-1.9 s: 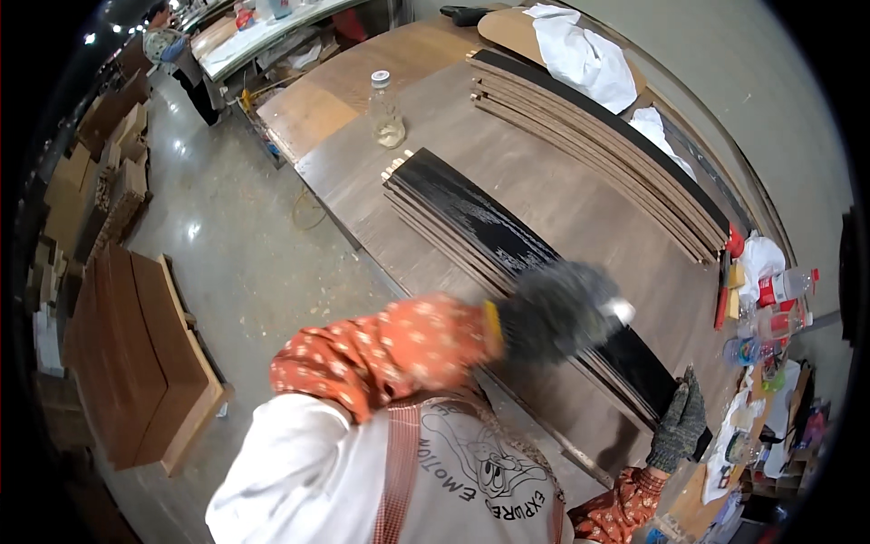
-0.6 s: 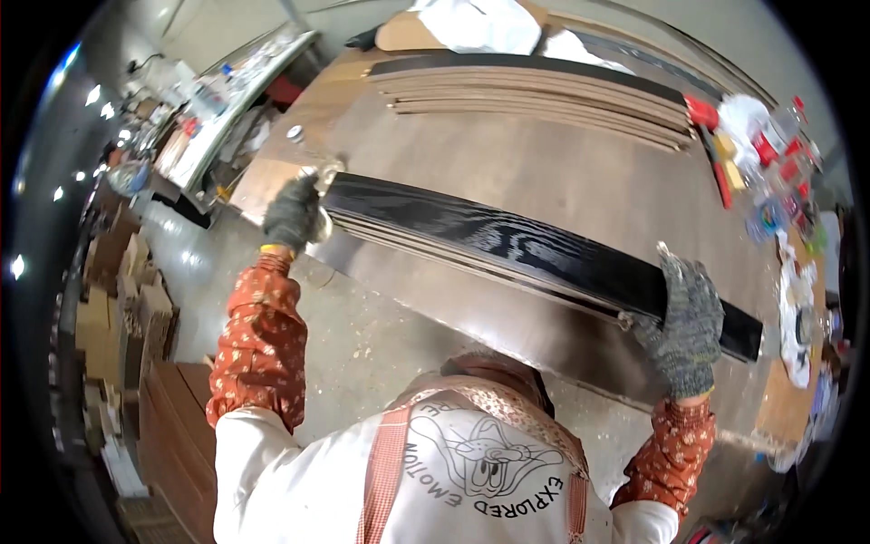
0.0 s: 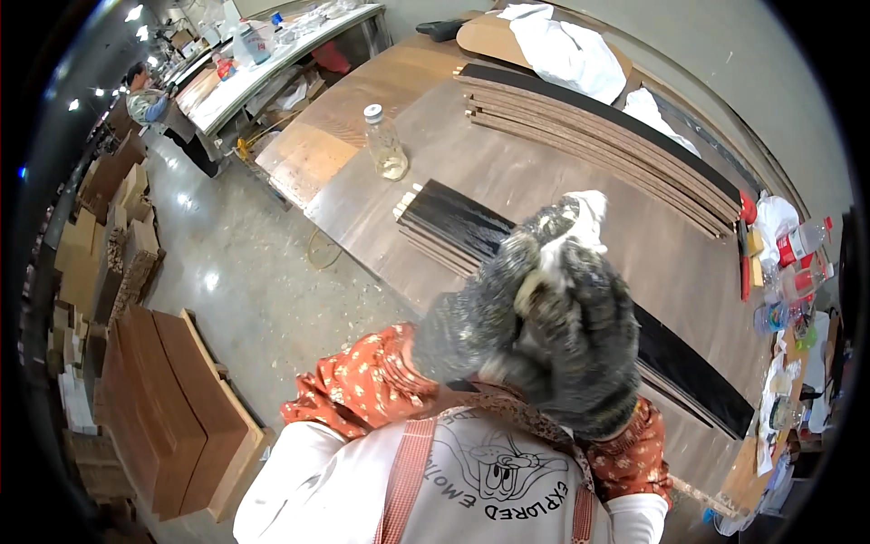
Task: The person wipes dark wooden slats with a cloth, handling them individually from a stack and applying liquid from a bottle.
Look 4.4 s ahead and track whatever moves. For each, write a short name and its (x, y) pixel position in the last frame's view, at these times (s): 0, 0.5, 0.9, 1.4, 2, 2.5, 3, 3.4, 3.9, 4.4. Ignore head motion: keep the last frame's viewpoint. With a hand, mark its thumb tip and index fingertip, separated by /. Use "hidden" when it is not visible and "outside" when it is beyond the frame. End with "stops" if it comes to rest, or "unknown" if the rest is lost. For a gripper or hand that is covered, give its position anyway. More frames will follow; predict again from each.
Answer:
white wiping cloth: (574, 231) (561, 287) (620, 248) (599, 227) (637, 227) (644, 334) (658, 345) (676, 351) (679, 330) (605, 302)
clear white-capped bottle with yellowish liquid: (385, 146) (377, 148) (461, 123) (568, 199) (433, 121) (424, 140) stops
black wooden slat with dowels: (496, 234) (496, 234) (496, 234) (496, 234) (496, 234) (496, 234) (634, 325) (635, 325) (624, 316) (621, 332)
left hand: (537, 294)/(536, 201) (386, 166)/(353, 122) (463, 148)/(467, 102) (538, 169)/(585, 150) (441, 134)/(447, 101) (374, 135)/(361, 98) (557, 291)/(562, 247) stops
right hand: (507, 352)/(534, 275) (567, 338)/(599, 278) (614, 290)/(639, 259) (577, 255)/(609, 219) (659, 239)/(669, 212) (651, 345)/(666, 309) (660, 338)/(661, 318) (676, 342)/(678, 328) (683, 342)/(689, 323) (629, 345)/(644, 311)

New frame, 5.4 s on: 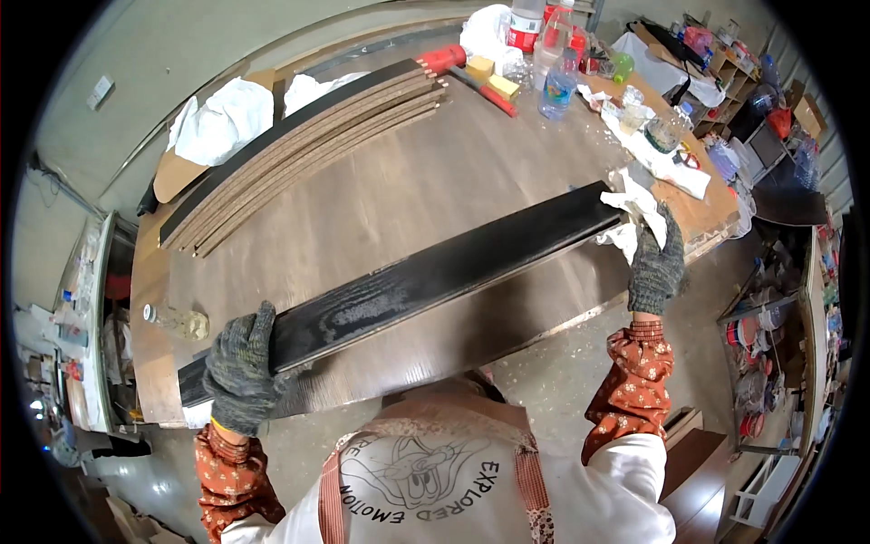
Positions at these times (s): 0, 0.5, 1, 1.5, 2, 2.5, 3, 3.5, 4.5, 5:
white wiping cloth: (632, 214) (619, 206) (660, 202) (332, 324) (506, 195) (666, 179) (428, 254) (210, 396) (203, 362) (201, 344)
black wooden slat with dowels: (415, 282) (403, 246) (419, 265) (452, 260) (410, 285) (431, 275) (369, 293) (362, 298) (437, 273) (437, 273)
small metal scraper blade: hidden hidden hidden hidden hidden hidden hidden hidden (590, 198) (590, 240)
left hand: (295, 366)/(267, 305) (284, 355)/(288, 310) (313, 366)/(303, 292) (311, 361)/(288, 282) (307, 367)/(287, 294) (314, 362)/(289, 288) (530, 251)/(525, 220) (180, 386)/(171, 381) (168, 331)/(156, 319) (220, 330)/(202, 291)
right hand: (641, 223)/(655, 206) (628, 221)/(641, 208) (662, 218)/(672, 206) (383, 290)/(361, 265) (524, 214)/(540, 173) (673, 184)/(682, 167) (527, 264)/(526, 174) (530, 256)/(519, 197) (630, 239)/(632, 235) (588, 246)/(583, 230)

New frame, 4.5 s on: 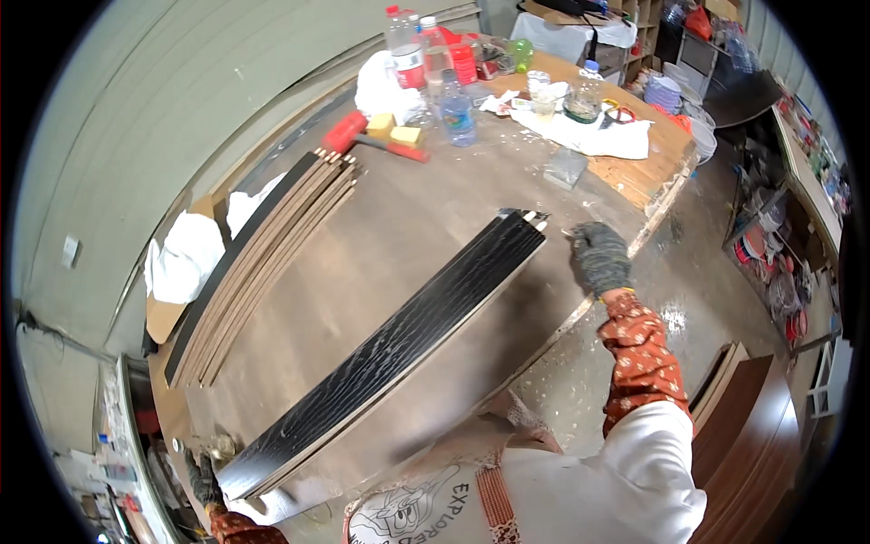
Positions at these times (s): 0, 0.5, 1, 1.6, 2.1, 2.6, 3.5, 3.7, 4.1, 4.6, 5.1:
black wooden slat with dowels: (397, 344) (397, 344) (403, 336) (396, 344) (394, 353) (390, 356) (394, 364) (390, 368) (390, 366) (372, 381) (358, 390)
small metal scraper blade: (517, 214) (529, 259) (541, 313) (563, 225) (506, 229) (377, 355) (484, 242) (488, 234) (520, 188) (478, 214) hidden
left hand: (200, 462)/(188, 454) (232, 456)/(208, 429) (318, 452)/(275, 392) (325, 450)/(285, 398) (330, 443)/(289, 395) (330, 440)/(288, 392) (327, 443)/(285, 395) (328, 444)/(286, 396) (329, 442)/(285, 395) (268, 501)/(224, 460) (255, 503)/(224, 470)
right hand: (573, 235)/(574, 229) (535, 260)/(525, 247) (578, 319)/(542, 311) (574, 249)/(567, 234) (530, 249)/(519, 230) (424, 350)/(426, 336) (538, 270)/(507, 225) (535, 271)/(502, 225) (554, 209)/(538, 187) (514, 225)/(505, 211) (349, 409)/(327, 386)

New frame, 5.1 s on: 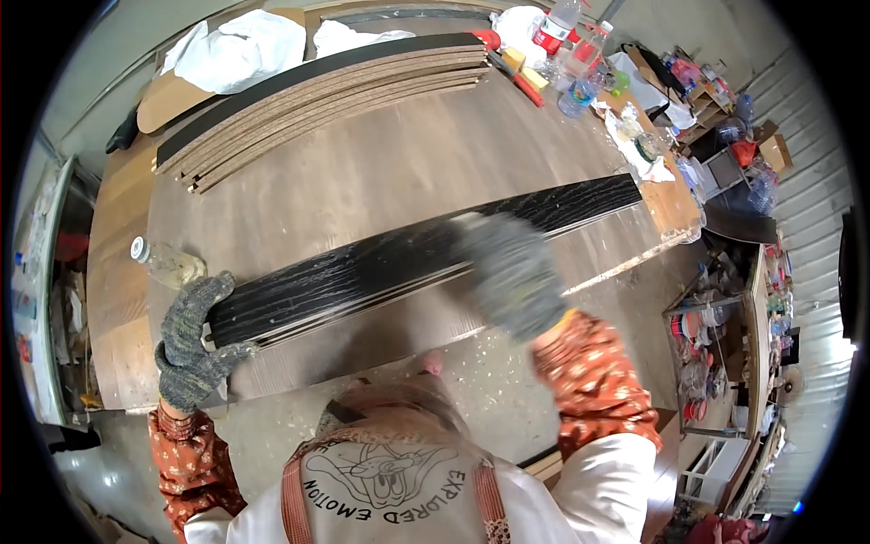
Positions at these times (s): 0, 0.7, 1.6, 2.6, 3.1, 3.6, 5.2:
black wooden slat with dowels: (415, 254) (375, 266) (311, 281) (329, 282) (352, 270) (359, 265) (265, 292)
small metal scraper blade: hidden hidden hidden hidden (522, 209) (448, 232) (258, 280)
left hand: (252, 350)/(228, 285) (257, 346)/(218, 269) (269, 331)/(214, 259) (272, 333)/(217, 252) (273, 323)/(221, 262) (259, 334)/(198, 260) (282, 328)/(219, 247)
right hand: (484, 254)/(476, 221) (418, 267)/(412, 241) (350, 276)/(338, 258) (415, 261)/(407, 240) (533, 230)/(531, 211) (500, 242)/(462, 220) (310, 279)/(269, 268)

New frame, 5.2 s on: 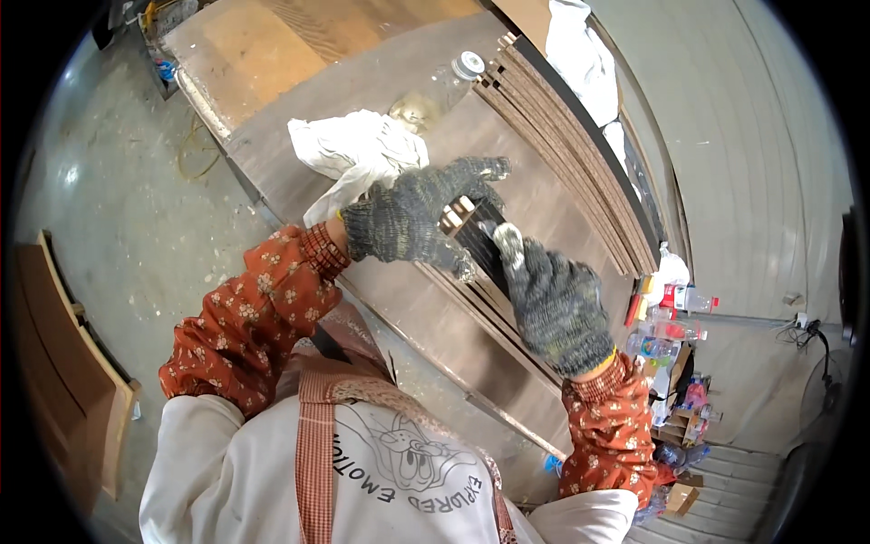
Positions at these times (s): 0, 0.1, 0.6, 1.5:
black wooden slat with dowels: (489, 245) (479, 245) (522, 268) (538, 316)
small metal scraper blade: (491, 230) (484, 224) (501, 281) (551, 317)
left hand: (463, 275)/(498, 171) (463, 273)/(496, 169) (459, 274)/(495, 186) (437, 229)/(462, 179)
right hand: (523, 284)/(517, 243) (522, 285)/(517, 244) (530, 331)/(531, 297) (538, 375)/(564, 336)

